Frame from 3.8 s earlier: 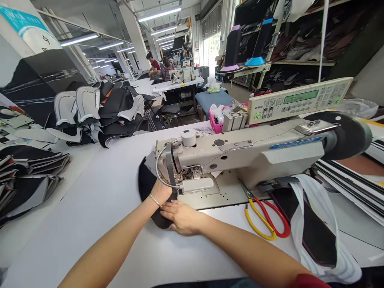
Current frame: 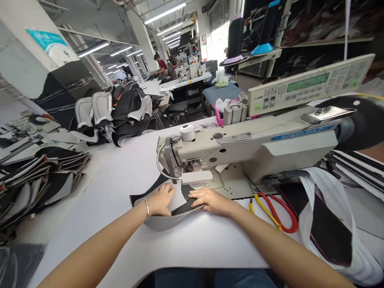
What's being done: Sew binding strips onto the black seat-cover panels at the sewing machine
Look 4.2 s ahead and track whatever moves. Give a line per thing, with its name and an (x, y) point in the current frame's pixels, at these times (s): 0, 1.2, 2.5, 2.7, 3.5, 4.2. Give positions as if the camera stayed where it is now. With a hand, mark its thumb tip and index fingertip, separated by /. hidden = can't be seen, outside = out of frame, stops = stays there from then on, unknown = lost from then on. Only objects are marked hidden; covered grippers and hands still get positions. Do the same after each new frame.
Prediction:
black panel with gray edging: (165, 206) (156, 201) (158, 201) (157, 199) (159, 195) (151, 179)
rounded gray fabric piece: (167, 194) (182, 199) (185, 195) (186, 194) (187, 196) (178, 193)
left hand: (169, 214)/(176, 189) (182, 198)/(185, 198) (188, 194)/(191, 192) (187, 194)/(191, 193) (185, 196)/(190, 194) (187, 189)/(188, 193)
right hand: (198, 208)/(191, 210) (200, 202)/(192, 201) (198, 198)/(197, 202) (198, 199)/(196, 201) (197, 203)/(195, 202) (182, 205)/(182, 198)

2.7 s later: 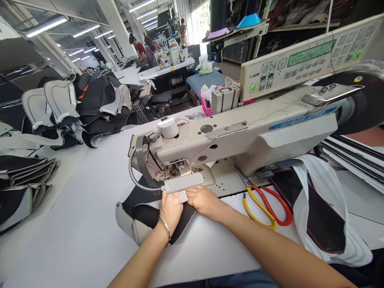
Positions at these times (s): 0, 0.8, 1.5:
black panel with gray edging: (141, 210) (143, 204) (131, 186)
rounded gray fabric piece: (175, 198) (177, 199) (166, 197)
right hand: (189, 201)/(186, 204) (188, 205)/(186, 205) (171, 210)/(171, 202)

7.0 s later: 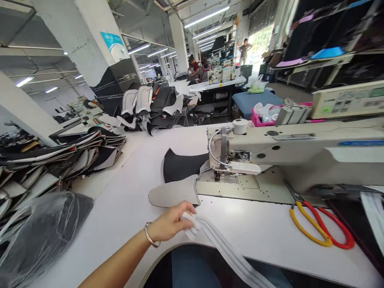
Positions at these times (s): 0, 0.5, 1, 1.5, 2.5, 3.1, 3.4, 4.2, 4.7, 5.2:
black panel with gray edging: (183, 166) (183, 166) (184, 165) (188, 170) (186, 174) (191, 169) (193, 170) (193, 168) (195, 149) (195, 157)
rounded gray fabric piece: (175, 193) (175, 193) (174, 190) (187, 209) (189, 219) (197, 211) (198, 212) (199, 207) (189, 180) (195, 189)
white striped binding strip: (225, 252) (235, 239) (226, 224) (225, 221) (227, 225) (229, 218) (231, 218) (233, 216) (261, 229) (235, 232)
red and yellow scissors: (313, 218) (313, 218) (313, 218) (313, 218) (313, 218) (313, 218) (313, 218) (313, 218) (313, 218) (301, 209)
left hand: (195, 225)/(195, 215) (215, 195)/(214, 203) (196, 194)/(201, 185) (208, 191)/(211, 185) (205, 198)/(212, 183) (213, 189)/(218, 181) (215, 192)/(220, 182) (214, 186)/(219, 179) (218, 193)/(224, 194) (226, 189)/(225, 192)

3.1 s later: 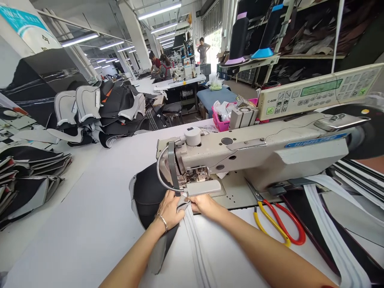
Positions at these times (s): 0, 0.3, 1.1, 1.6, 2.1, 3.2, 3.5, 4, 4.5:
black panel with gray edging: (148, 194) (151, 194) (151, 191) (149, 168) (150, 179) stops
rounded gray fabric piece: (160, 250) (161, 250) (163, 242) (147, 210) (156, 219) stops
white striped binding strip: (197, 248) (199, 248) (202, 246) (233, 259) (204, 277) (179, 258) (180, 265) (231, 201) (325, 232)
red and yellow scissors: (273, 216) (273, 216) (273, 216) (273, 216) (262, 209) (210, 207) (210, 214) (236, 227) (255, 207)
left hand: (179, 210)/(185, 198) (182, 212)/(187, 197) (180, 206)/(185, 195) (182, 218)/(190, 215) (191, 210)/(192, 212) (178, 208)/(183, 210) (183, 215)/(190, 220) (231, 203)/(235, 198) (192, 213)/(195, 206)
right hand: (190, 205)/(190, 206) (195, 206)/(195, 208) (195, 201)/(191, 200) (201, 213)/(198, 207) (266, 221)/(260, 213) (206, 220)/(198, 216) (205, 220)/(202, 220) (241, 234)/(235, 211) (204, 204)/(196, 203)

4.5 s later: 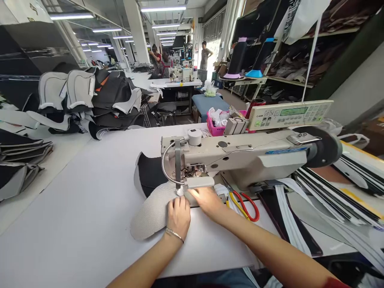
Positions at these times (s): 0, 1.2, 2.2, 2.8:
black panel with gray edging: (150, 172) (149, 170) (149, 169) (152, 154)
rounded gray fabric piece: (153, 211) (149, 204) (150, 206) (149, 183)
left hand: (185, 207)/(187, 200) (177, 204)/(184, 204) (177, 209)/(184, 208) (175, 190)/(181, 191)
right hand: (197, 198)/(189, 197) (187, 202)/(184, 201) (187, 204)/(184, 207) (185, 200)/(181, 197)

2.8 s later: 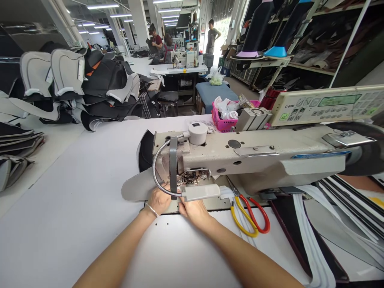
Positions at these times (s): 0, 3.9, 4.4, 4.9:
black panel with gray edging: (146, 150) outside (112, 262) (135, 254)
rounded gray fabric piece: (143, 184) outside hidden hidden
black panel with squiggle stitching: hidden hidden (48, 217) (10, 226)
right hand: (183, 203)/(178, 199) (27, 247)/(11, 249) (121, 230)/(108, 229) (123, 193)/(121, 190)

